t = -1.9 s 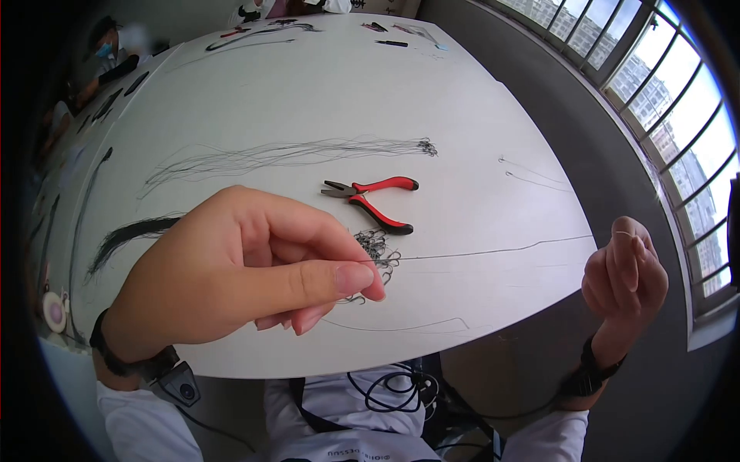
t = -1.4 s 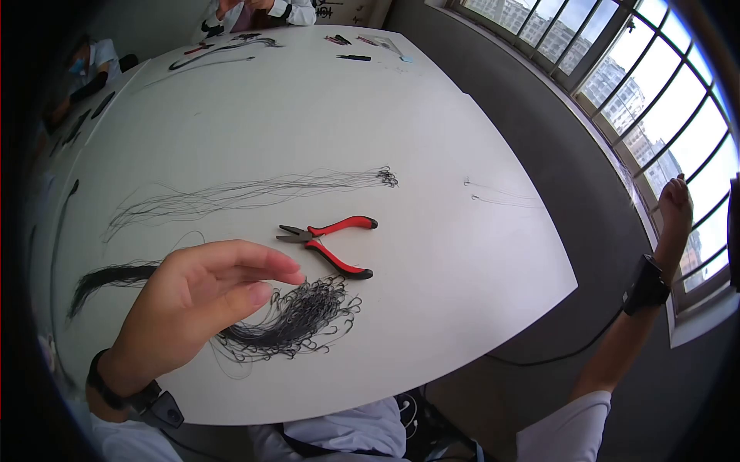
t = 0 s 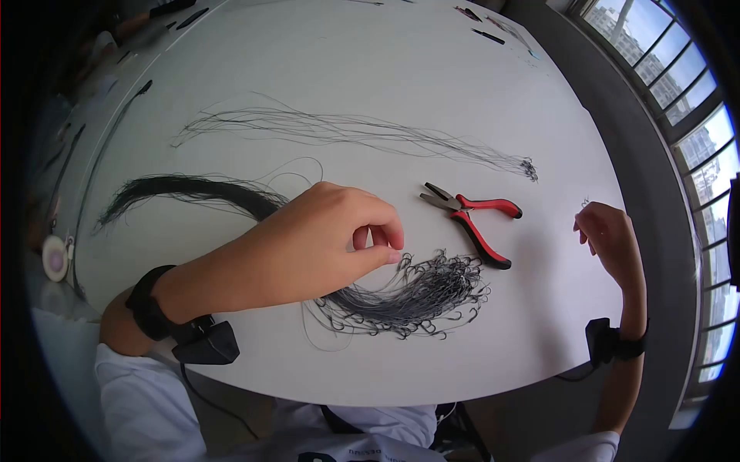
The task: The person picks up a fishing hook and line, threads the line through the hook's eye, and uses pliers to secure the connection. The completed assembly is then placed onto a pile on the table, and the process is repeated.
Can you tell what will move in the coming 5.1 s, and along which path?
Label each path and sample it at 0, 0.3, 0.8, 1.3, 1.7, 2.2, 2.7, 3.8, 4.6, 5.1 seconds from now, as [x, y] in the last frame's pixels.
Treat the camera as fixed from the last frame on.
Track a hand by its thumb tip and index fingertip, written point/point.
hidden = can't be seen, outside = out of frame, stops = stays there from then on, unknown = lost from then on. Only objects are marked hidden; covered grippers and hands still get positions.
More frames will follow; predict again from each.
fishing hook with line: hidden [405, 258] [401, 248] [408, 255] [410, 249] [417, 254] [422, 250] [459, 194] [425, 266] [424, 262]
left hand: [388, 254]/[389, 246] [389, 261]/[387, 255] [381, 245]/[387, 235] [390, 256]/[390, 247] [387, 248]/[389, 240] [398, 252]/[395, 247] [399, 256]/[401, 253] [382, 212]/[405, 244] [411, 262]/[428, 274] [410, 259]/[428, 267]
right hand: [582, 217]/[582, 231] [437, 255]/[432, 248] [417, 256]/[416, 244] [424, 260]/[423, 244] [429, 261]/[425, 248] [431, 257]/[428, 248] [432, 260]/[431, 257] [533, 161]/[529, 180] [428, 280]/[435, 259] [445, 267]/[441, 249]

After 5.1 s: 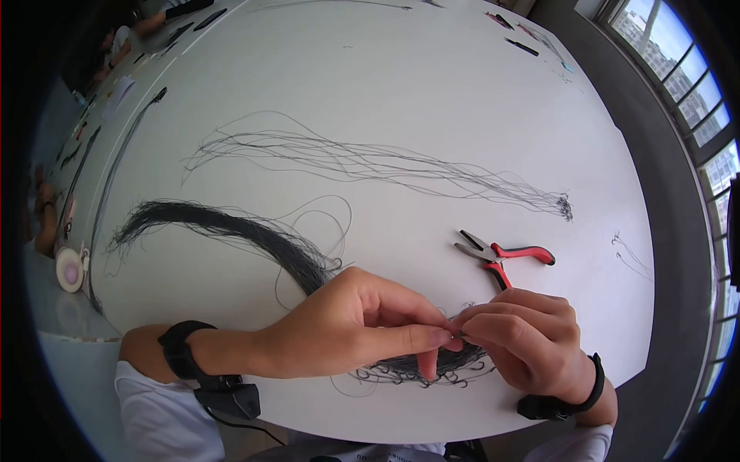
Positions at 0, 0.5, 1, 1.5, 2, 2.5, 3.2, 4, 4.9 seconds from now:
red-handled pliers: [501, 259] [501, 259] [498, 258] [494, 282] [485, 298] [489, 296] [477, 277] stops
fishing hook with line: [454, 336] [443, 302] [422, 270] [434, 268] [429, 269] [435, 272] [448, 311] [568, 257] [564, 205]
left hand: [442, 339]/[458, 342] [419, 309]/[433, 310] [410, 274]/[420, 280] [411, 270]/[425, 271] [417, 273]/[428, 280] [410, 276]/[420, 280] [429, 311]/[442, 314] [351, 155]/[379, 181] [238, 107]/[241, 93]
right hand: [475, 334]/[474, 326] [488, 299]/[501, 281] [505, 288]/[515, 268] [481, 310]/[501, 294] [473, 311]/[492, 311] [477, 306]/[496, 308] [492, 295]/[504, 280] [572, 266]/[573, 276] [570, 203]/[568, 211]

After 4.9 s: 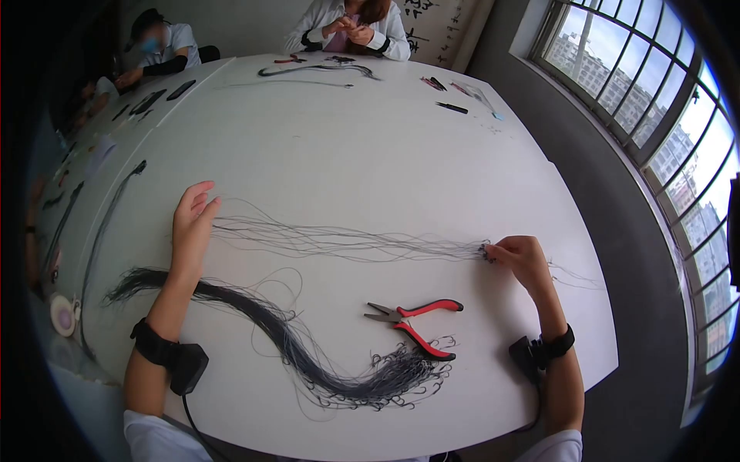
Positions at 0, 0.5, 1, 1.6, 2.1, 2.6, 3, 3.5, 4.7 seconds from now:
red-handled pliers: [406, 319] [406, 319] [406, 319] [406, 319] [406, 319] [401, 316] [430, 303] stops
left hand: [213, 197]/[214, 184] [266, 228]/[276, 192] [282, 247]/[297, 211] [269, 254]/[293, 219] [276, 247]/[293, 215] [350, 368]/[350, 352] [347, 371]/[342, 365] [353, 370]/[352, 361] [357, 350]/[357, 350]
right hand: [488, 246]/[491, 253] [497, 246]/[500, 246] [482, 250]/[484, 240] [489, 247]/[488, 243] [489, 239]/[489, 236] [410, 331]/[408, 313] [435, 315]/[434, 302] [401, 359]/[400, 353] [383, 350]/[377, 340]

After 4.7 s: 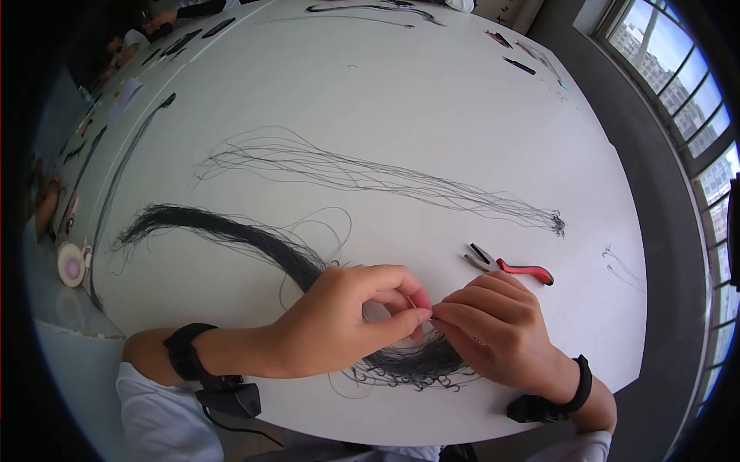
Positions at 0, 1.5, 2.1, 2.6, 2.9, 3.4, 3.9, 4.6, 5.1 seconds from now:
red-handled pliers: [503, 271] [503, 271] [503, 271] [503, 271] [503, 271] [503, 271] [518, 281] [493, 309] [492, 309]
fishing hook with line: [432, 312] [452, 350] [450, 345] [450, 337] [450, 335] [443, 310] [430, 277] [436, 295] [434, 293]
left hand: [420, 323]/[419, 323] [427, 349]/[444, 350] [432, 349]/[446, 348] [417, 344]/[432, 335] [418, 339]/[432, 333] [403, 320]/[423, 315] [404, 284]/[418, 288] [411, 303]/[425, 300] [412, 303]/[420, 300]
right hand: [445, 324]/[444, 313] [460, 355]/[472, 349] [471, 345]/[470, 334] [458, 344]/[465, 328] [467, 348]/[465, 340] [507, 296]/[527, 272] [498, 302]/[524, 291] [475, 332]/[507, 319] [476, 331]/[508, 323]

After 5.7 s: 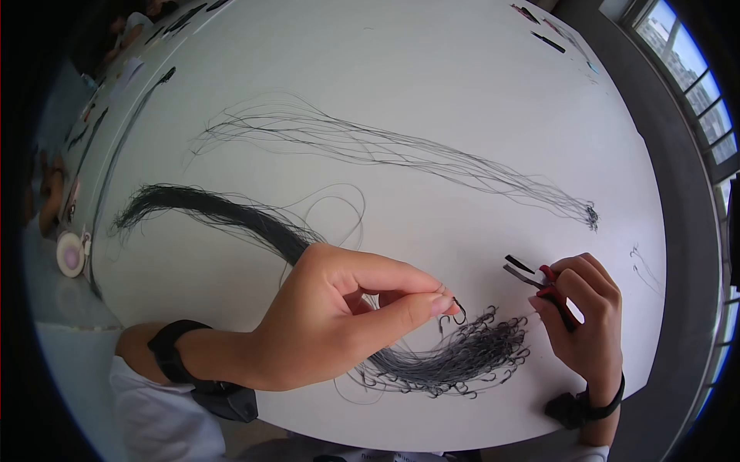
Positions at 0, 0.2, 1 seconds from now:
red-handled pliers: [552, 288] [535, 280] [535, 301]
fishing hook with line: [459, 312] [457, 324] [464, 377]
left hand: [432, 306]/[445, 299] [432, 323]/[445, 316] [434, 382]/[446, 376]
right hand: [538, 299]/[562, 299] [528, 301]/[547, 298] [473, 390]/[465, 391]

